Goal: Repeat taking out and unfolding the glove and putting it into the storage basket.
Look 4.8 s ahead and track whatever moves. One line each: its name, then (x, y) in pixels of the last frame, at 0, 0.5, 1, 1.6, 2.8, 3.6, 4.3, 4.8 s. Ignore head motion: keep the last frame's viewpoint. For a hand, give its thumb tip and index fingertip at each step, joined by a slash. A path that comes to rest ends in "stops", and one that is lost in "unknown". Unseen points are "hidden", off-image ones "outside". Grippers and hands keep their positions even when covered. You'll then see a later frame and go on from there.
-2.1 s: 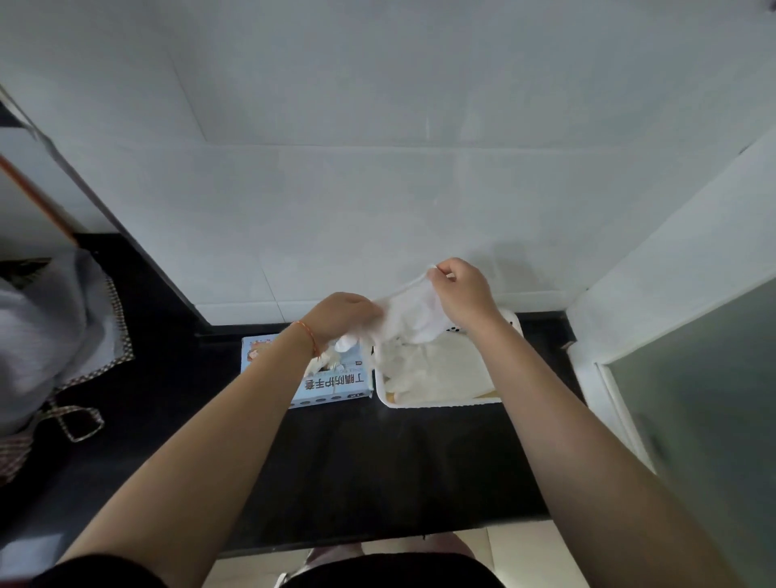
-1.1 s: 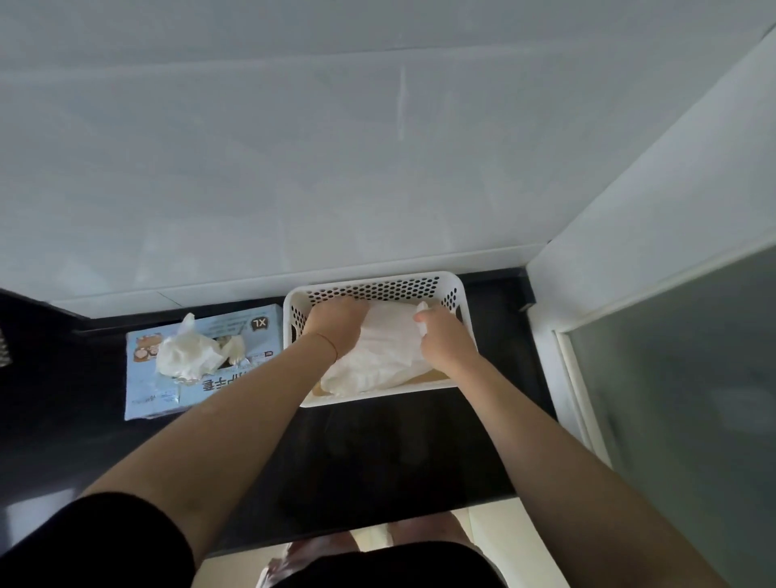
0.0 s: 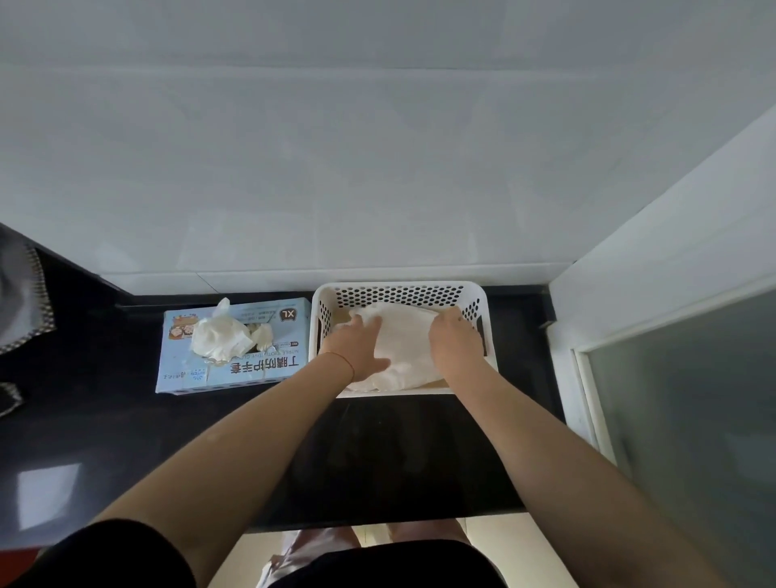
white disposable glove: (400, 344) (367, 360) (367, 360) (367, 360) (367, 360) (367, 360) (367, 360) hidden
white disposable glove: (222, 336) (259, 327) (241, 332) (222, 331) (243, 331) (341, 306) (322, 324) (322, 343)
left hand: (386, 358)/(373, 320) (232, 299)/(234, 291) (218, 324)/(223, 316) (193, 294)/(206, 304) (229, 305)/(222, 312) (319, 266)/(319, 265) (321, 331)/(306, 339) (302, 309)/(298, 317)
right hand: (445, 329)/(448, 317) (240, 329)/(258, 324) (239, 310)/(247, 320) (214, 297)/(225, 298) (264, 251)/(275, 261) (373, 289)/(375, 300) (352, 274)/(349, 287) (378, 321)/(370, 324)

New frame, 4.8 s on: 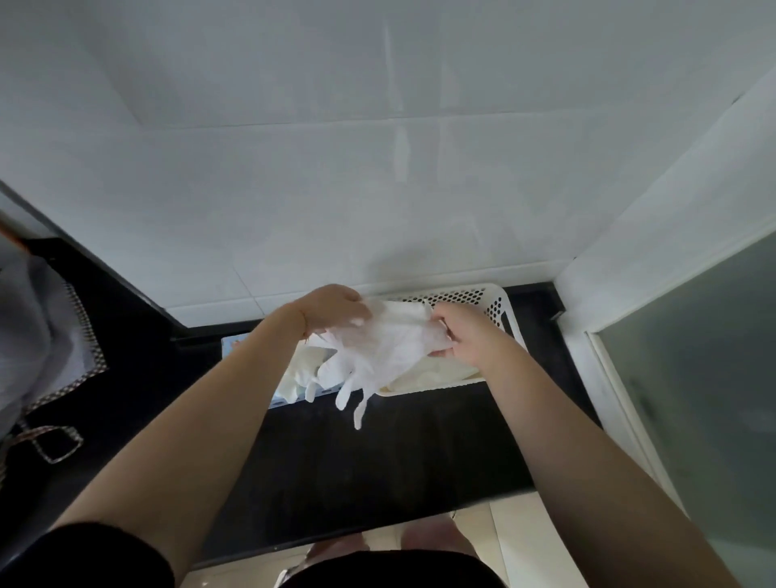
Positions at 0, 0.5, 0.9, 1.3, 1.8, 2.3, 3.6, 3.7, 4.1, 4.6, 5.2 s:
white disposable glove: (386, 343) (442, 342) (453, 341) (449, 340) (448, 340) (438, 341) (435, 354) stops
white disposable glove: (303, 372) (303, 372) (303, 372) (303, 372) (303, 372) (303, 372) (298, 366) (301, 360) (300, 343) (277, 291) (344, 304)
left hand: (363, 316)/(361, 324) (424, 309)/(421, 311) (425, 316)/(425, 307) (403, 372)/(405, 365) (432, 346)/(417, 332) (430, 379)/(413, 342) (291, 352)/(294, 338) (296, 342)/(288, 333) (280, 324)/(278, 329) (260, 268)/(256, 276) (309, 276)/(303, 298)
right hand: (430, 319)/(424, 322) (482, 326)/(468, 326) (476, 335)/(464, 323) (485, 334)/(474, 327) (471, 330)/(462, 313) (441, 372)/(448, 326) (312, 352)/(314, 357) (319, 333)/(318, 346) (311, 304)/(313, 315) (266, 307)/(289, 265) (381, 276)/(386, 275)

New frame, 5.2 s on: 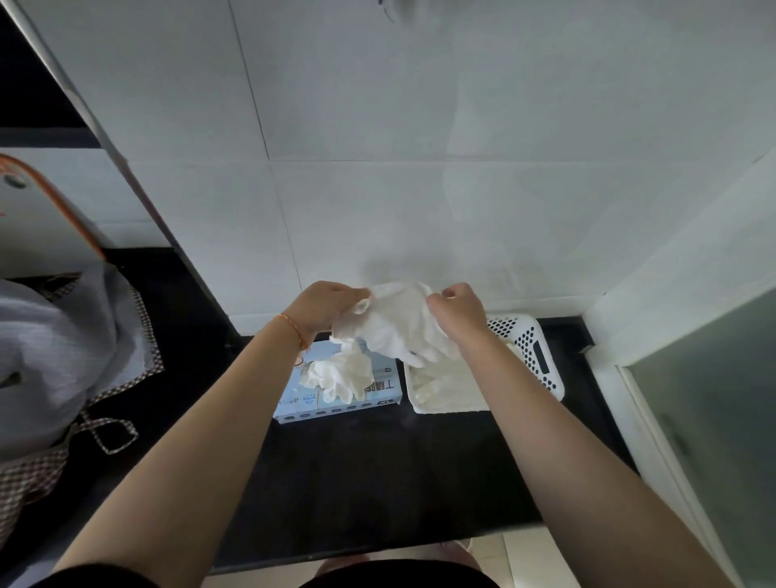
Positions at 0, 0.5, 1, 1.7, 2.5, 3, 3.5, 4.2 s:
white disposable glove: (395, 320) (459, 321) (456, 331) (453, 323) (432, 342) (457, 372) (469, 373) (457, 371)
left hand: (368, 292)/(362, 311) (439, 284)/(462, 321) (459, 318)/(455, 314) (443, 299)/(448, 310) (414, 317)/(407, 333) (447, 336)/(440, 347) (471, 375)/(461, 350) (465, 379)/(445, 349)
right hand: (432, 296)/(435, 296) (460, 306)/(460, 313) (496, 300)/(497, 307) (475, 270)/(486, 283) (475, 305)/(479, 314) (505, 354)/(487, 353) (512, 367)/(499, 354) (476, 365)/(479, 337)

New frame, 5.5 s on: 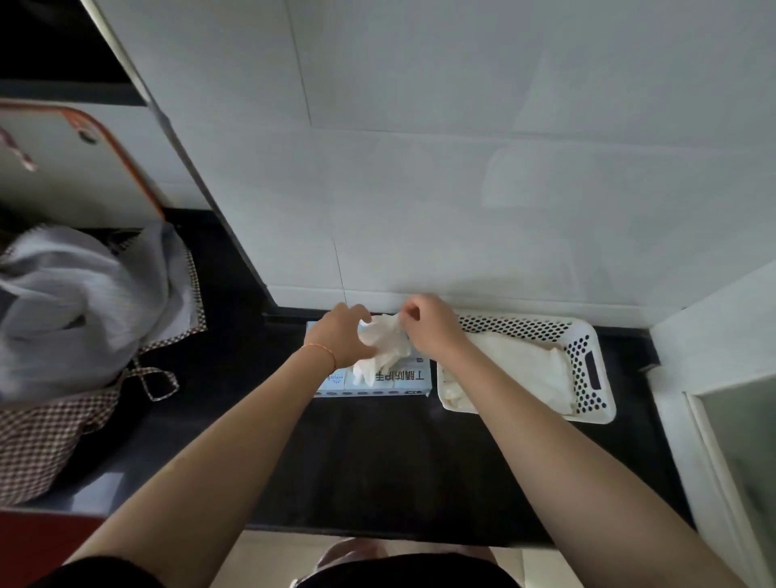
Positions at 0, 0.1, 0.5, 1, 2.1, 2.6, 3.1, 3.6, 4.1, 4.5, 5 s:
white disposable glove: (383, 343) (383, 333) (393, 291) (425, 313) (527, 352) (557, 347) (507, 354) (518, 370) (522, 369) (518, 369) (516, 370)
left hand: (378, 347)/(368, 320) (368, 332)/(359, 321) (339, 313)/(345, 312) (414, 308)/(407, 316) (501, 328)/(501, 313) (508, 336)/(499, 342) (473, 319)/(469, 324) (481, 334)/(484, 343) (500, 397)/(488, 347) (506, 393)/(489, 352) (491, 412)/(486, 352)
right hand: (406, 312)/(403, 320) (407, 295)/(404, 302) (421, 253)/(419, 271) (464, 243)/(463, 264) (544, 290)/(527, 291) (567, 272)/(553, 275) (533, 333)/(531, 327) (556, 367)/(540, 343) (557, 365)/(544, 352) (519, 371)/(511, 340) (521, 406)/(520, 361)

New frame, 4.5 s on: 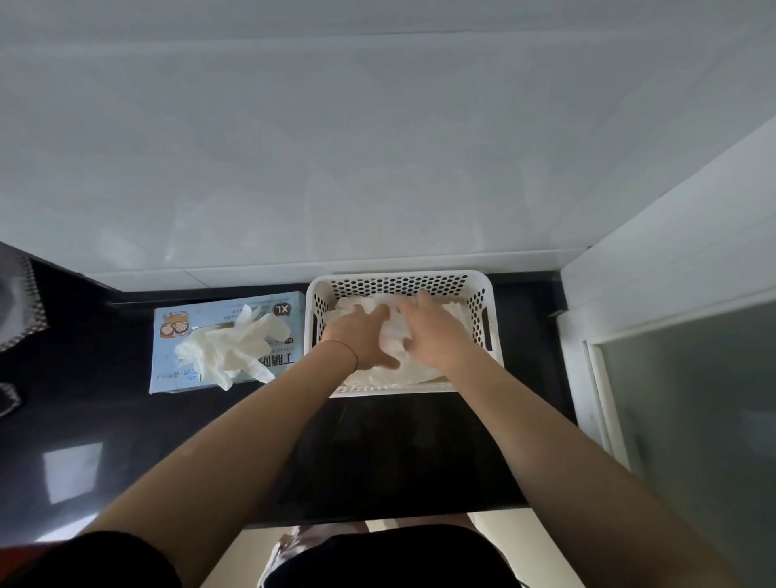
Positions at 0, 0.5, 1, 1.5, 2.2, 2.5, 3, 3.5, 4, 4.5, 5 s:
white disposable glove: (393, 342) (398, 340) (351, 366) (351, 366) (351, 366) (351, 366) (351, 366) (351, 366) (351, 366) hidden hidden
white disposable glove: (230, 347) (230, 347) (230, 347) (236, 355) (185, 277) (205, 292) (229, 339) (312, 363) (344, 311) (360, 350) (401, 343)
left hand: (395, 363)/(381, 316) (381, 384)/(381, 315) (311, 286)/(316, 290) (214, 323)/(217, 323) (131, 256)/(132, 280) (158, 269)/(191, 273) (226, 272)/(233, 290) (295, 307)/(315, 280) (344, 318)/(330, 321) (340, 309)/(333, 313) (373, 300)/(381, 289)
right hand: (408, 337)/(400, 303) (415, 372)/(418, 322) (342, 298)/(337, 298) (228, 336)/(234, 337) (205, 243)/(209, 255) (236, 237)/(227, 252) (203, 293)/(241, 293) (322, 290)/(323, 315) (395, 247)/(400, 260) (421, 316)/(415, 314) (461, 322)/(441, 314)

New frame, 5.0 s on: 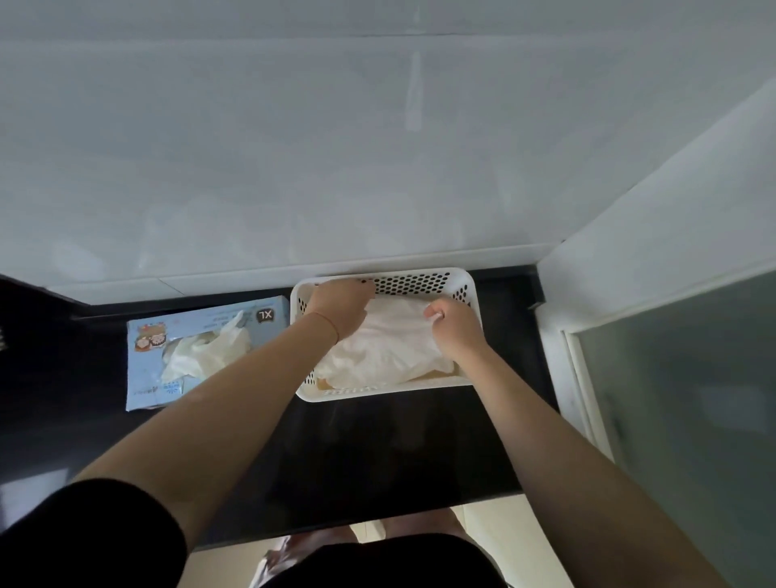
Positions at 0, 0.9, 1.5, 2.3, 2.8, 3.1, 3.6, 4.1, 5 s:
white disposable glove: (388, 342) (395, 339) (389, 338) (338, 370) stops
white disposable glove: (211, 352) (211, 352) (211, 352) (211, 352) (208, 366) (210, 349) (189, 318) (133, 346) (287, 342)
left hand: (358, 300)/(365, 290) (375, 332)/(357, 317) (383, 369)/(369, 315) (297, 281)/(300, 291) (182, 329)/(197, 330) (183, 332)/(192, 327) (135, 290)/(123, 316) (118, 272)/(112, 302) (283, 318)/(272, 315)
right hand: (445, 319)/(425, 311) (440, 325)/(433, 307) (401, 355)/(402, 307) (350, 294)/(353, 299) (197, 356)/(211, 346) (213, 312)/(215, 319) (202, 284)/(205, 292) (76, 316)/(105, 280) (282, 296)/(303, 290)

